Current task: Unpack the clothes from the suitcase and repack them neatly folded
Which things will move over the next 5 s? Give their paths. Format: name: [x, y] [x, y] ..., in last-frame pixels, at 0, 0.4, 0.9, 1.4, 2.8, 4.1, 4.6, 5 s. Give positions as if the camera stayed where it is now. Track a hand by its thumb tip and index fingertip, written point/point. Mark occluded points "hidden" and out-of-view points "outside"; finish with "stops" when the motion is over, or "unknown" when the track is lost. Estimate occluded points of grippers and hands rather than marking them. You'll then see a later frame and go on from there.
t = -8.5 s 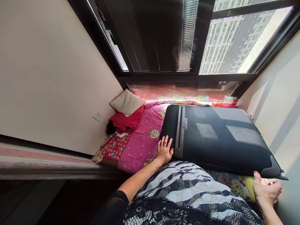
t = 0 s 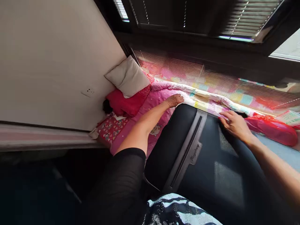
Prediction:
dark gray suitcase: [218, 169] [210, 167] [209, 160] [209, 160] [226, 179] hidden [233, 175] [232, 174]
left hand: [180, 100]/[180, 103] [183, 101]/[184, 103] [185, 101]/[187, 103] [194, 100]/[195, 103] [148, 167]/[149, 172] outside outside/[286, 146] outside/[288, 145]

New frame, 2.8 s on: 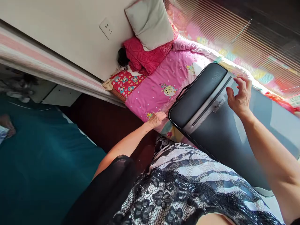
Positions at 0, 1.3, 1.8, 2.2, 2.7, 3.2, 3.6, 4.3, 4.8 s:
dark gray suitcase: [232, 128] hidden [232, 131] [232, 131] [234, 130] [238, 129] [235, 132] [222, 124] [228, 134]
left hand: [164, 117]/[163, 121] [294, 126]/[292, 126] [292, 122]/[280, 119] [293, 121]/[282, 118] [292, 121]/[281, 118] [295, 122]/[290, 118] [277, 136]/[283, 130] [262, 141]/[272, 135] [209, 139]/[209, 134]

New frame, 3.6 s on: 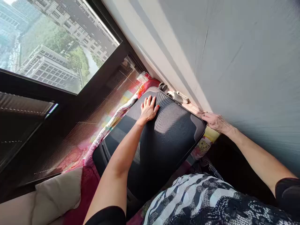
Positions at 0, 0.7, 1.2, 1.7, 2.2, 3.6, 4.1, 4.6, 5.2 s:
dark gray suitcase: [151, 141] [147, 145] [160, 133] [156, 156] [155, 151] [156, 152] [158, 156] [156, 162] [154, 161]
left hand: [157, 105]/[155, 97] [161, 117]/[158, 106] [139, 196]/[142, 184] [153, 190]/[156, 189] [155, 183]/[158, 185] [169, 175]/[170, 173] [156, 187]/[158, 186] [143, 197]/[147, 196] [150, 200]/[152, 199]
right hand: [208, 119]/[202, 121] [208, 132]/[210, 134] [202, 140]/[202, 139] [176, 169]/[180, 170] [182, 161]/[185, 162] [174, 171]/[177, 172] [161, 184]/[163, 181] [148, 197]/[151, 191] [160, 182]/[167, 177]

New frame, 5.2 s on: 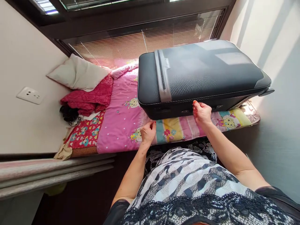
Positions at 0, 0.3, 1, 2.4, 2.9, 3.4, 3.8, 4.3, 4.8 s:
dark gray suitcase: [199, 79] [199, 80] [200, 79] [193, 81] [203, 78] [202, 78] [204, 78] stops
left hand: [154, 123]/[155, 125] [157, 124]/[157, 127] [160, 126]/[161, 129] [164, 127]/[164, 130] [169, 104]/[159, 96] [168, 100]/[161, 90] [162, 102]/[157, 95] [154, 102]/[149, 98] [149, 106]/[139, 101]
right hand: [191, 98]/[194, 106] [196, 101]/[200, 104] [196, 96]/[198, 106] [235, 91]/[231, 101] [209, 95]/[214, 90] [201, 96]/[206, 85] [201, 97]/[205, 86] [206, 81]/[214, 70] [193, 96]/[197, 85]

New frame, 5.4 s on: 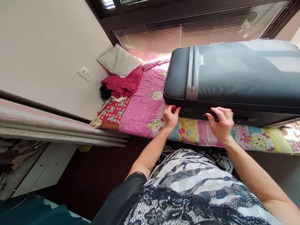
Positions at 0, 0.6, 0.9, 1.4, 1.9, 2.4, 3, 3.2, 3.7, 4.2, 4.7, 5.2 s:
left hand: [180, 106]/[176, 109] [176, 106]/[177, 107] [180, 105]/[180, 108] [181, 107]/[182, 109] [173, 108]/[175, 109] [181, 106]/[182, 107] [180, 106]/[182, 108] [181, 104]/[181, 107] [180, 107]/[176, 109] stops
right hand: [207, 113]/[209, 108] [185, 110]/[184, 109] [182, 107]/[183, 109] [186, 108]/[186, 111] [190, 111]/[189, 112] [185, 108]/[185, 109] [185, 108]/[185, 109] [185, 107]/[185, 109] [188, 110]/[192, 111] [192, 108]/[193, 111] [191, 110]/[192, 110] [191, 111]/[193, 110]

